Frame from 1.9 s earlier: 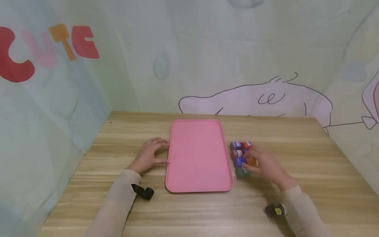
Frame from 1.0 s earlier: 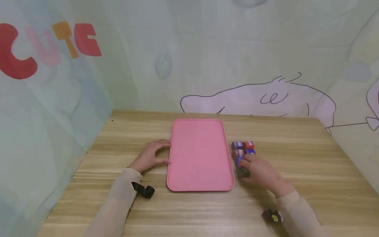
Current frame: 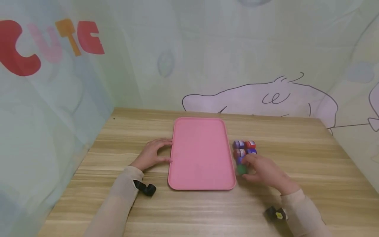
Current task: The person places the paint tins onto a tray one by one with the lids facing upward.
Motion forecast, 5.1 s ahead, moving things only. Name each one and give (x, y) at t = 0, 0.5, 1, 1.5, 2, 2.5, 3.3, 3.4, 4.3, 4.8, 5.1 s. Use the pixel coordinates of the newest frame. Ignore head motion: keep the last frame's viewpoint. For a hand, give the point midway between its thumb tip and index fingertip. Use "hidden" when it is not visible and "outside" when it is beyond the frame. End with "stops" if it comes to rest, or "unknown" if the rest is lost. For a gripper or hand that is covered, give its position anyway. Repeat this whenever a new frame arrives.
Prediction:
green paint tin: (242, 170) (235, 168) (226, 171) (219, 173) (217, 174) stops
right hand: (234, 170) (226, 169) (219, 171) (211, 174) (210, 175) (210, 175) (214, 172) (216, 172) (234, 161) stops

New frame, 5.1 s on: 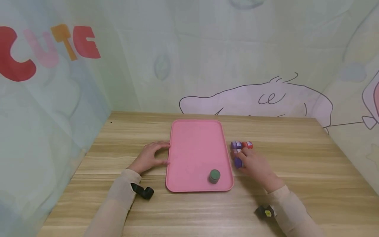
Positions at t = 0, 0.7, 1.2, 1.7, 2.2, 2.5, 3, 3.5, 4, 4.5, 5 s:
blue paint tin: (239, 163) (238, 162) (234, 161) (225, 163) (219, 164) (216, 164) stops
right hand: (230, 162) (230, 162) (224, 163) (217, 163) (211, 164) (209, 164) (208, 164) (208, 163) (208, 163) (216, 158) (220, 155)

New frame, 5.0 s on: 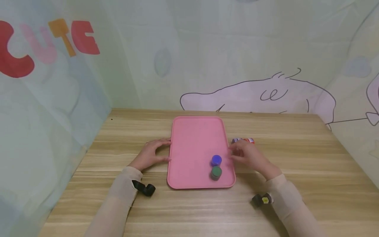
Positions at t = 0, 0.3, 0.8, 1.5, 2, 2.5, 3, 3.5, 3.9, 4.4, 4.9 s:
brown paint tin: (240, 150) (240, 150) (238, 151) (238, 151) (238, 151) (237, 150) (232, 149) (224, 149) (220, 150) (217, 150) (216, 151)
right hand: (222, 152) (224, 152) (227, 151) (229, 152) (229, 151) (228, 151) (222, 150) (215, 150) (212, 152) (209, 151) (208, 151)

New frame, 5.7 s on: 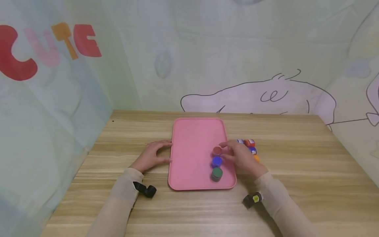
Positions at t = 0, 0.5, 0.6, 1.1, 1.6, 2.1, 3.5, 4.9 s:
purple paint tin: (240, 142) (240, 142) (240, 142) (240, 142) (237, 143) (236, 143) (228, 139) (216, 142)
right hand: (212, 150) (216, 148) (217, 148) (223, 144) (228, 142) (227, 143) (220, 140) (208, 142)

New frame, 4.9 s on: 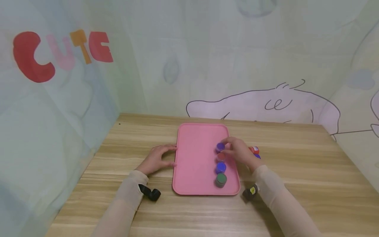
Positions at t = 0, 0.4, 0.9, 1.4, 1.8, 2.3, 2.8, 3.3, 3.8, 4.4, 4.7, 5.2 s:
red paint tin: (254, 150) (254, 150) (254, 150) (254, 150) (254, 150) (254, 150) (254, 150) (254, 150) (252, 150) (251, 148) (251, 148) (249, 144)
right hand: (212, 147) (212, 148) (212, 147) (214, 146) (220, 145) (227, 145) (237, 146) (244, 148) (245, 149) (242, 150) (242, 150) (240, 145)

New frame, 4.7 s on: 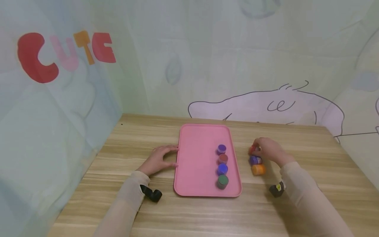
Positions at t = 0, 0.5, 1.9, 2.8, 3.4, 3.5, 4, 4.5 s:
red paint tin: (253, 149) (251, 145) (233, 145) (229, 147) stops
right hand: (244, 152) (242, 146) (224, 146) (221, 148) (222, 146) (223, 146) (227, 146) (235, 148)

